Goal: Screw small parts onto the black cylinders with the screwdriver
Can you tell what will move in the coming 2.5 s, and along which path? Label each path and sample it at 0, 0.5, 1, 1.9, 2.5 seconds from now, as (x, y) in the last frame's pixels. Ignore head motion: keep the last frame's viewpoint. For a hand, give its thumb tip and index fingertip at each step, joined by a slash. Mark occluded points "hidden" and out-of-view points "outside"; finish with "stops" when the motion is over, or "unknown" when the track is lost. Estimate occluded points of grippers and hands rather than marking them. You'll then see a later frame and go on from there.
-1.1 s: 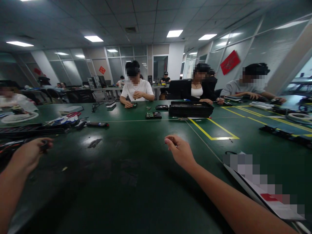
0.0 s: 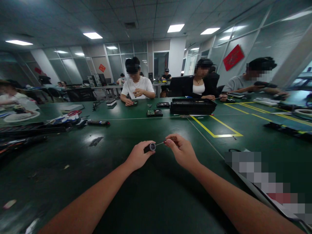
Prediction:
small red-handled screwdriver: (165, 142) (165, 144) (164, 145) (169, 141) (171, 139)
right hand: (167, 140)/(165, 140) (168, 138)/(165, 142) (168, 141)/(165, 136) (178, 133)/(176, 137) (178, 131)/(174, 135)

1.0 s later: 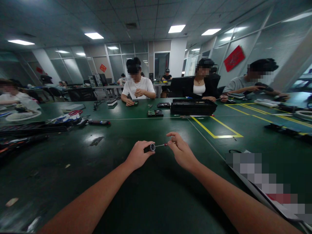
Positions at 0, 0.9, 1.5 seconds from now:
small red-handled screwdriver: (164, 145) (170, 141) (171, 139)
right hand: (169, 141)/(166, 136) (178, 133)/(176, 137) (178, 132)/(175, 135)

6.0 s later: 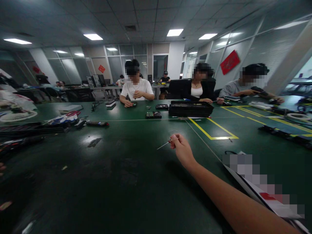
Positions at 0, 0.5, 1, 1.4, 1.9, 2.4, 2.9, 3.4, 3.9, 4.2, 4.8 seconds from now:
black cylinder: hidden hidden (148, 142) (152, 150) stops
right hand: (172, 134)/(170, 139) (170, 136)/(168, 138) (172, 135)/(171, 142) (171, 137)/(168, 140) (169, 138)/(168, 141) (167, 141)/(165, 143) (168, 141)/(164, 144) (166, 142)/(164, 140) (168, 140)/(164, 141) (168, 139)/(167, 139) (171, 136)/(169, 138)

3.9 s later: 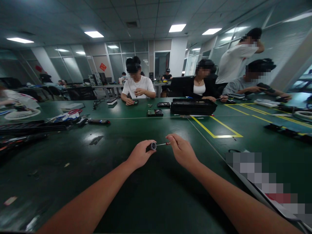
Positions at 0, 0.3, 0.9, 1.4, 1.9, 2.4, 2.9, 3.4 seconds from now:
small red-handled screwdriver: (166, 144) (164, 141) (167, 140) (166, 142) (165, 143) (165, 143) (166, 140) (170, 137)
right hand: (170, 138)/(166, 139) (170, 138)/(169, 137) (173, 134)/(170, 136) (169, 138)/(168, 139) (170, 140)/(165, 136) (168, 140)/(165, 136) (172, 134)/(170, 138) (176, 132)/(174, 134)

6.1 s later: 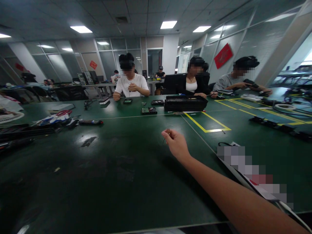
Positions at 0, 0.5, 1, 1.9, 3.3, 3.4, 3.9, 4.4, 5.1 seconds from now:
black cylinder: hidden hidden (62, 140) (145, 143) (147, 146) (147, 145) (146, 145) stops
right hand: (163, 132)/(162, 135) (161, 135)/(160, 130) (161, 137)/(155, 130) (163, 134)/(161, 128) (164, 135)/(162, 137) (165, 135)/(163, 138) (164, 135)/(159, 134) (162, 135)/(159, 137) (163, 135)/(159, 134)

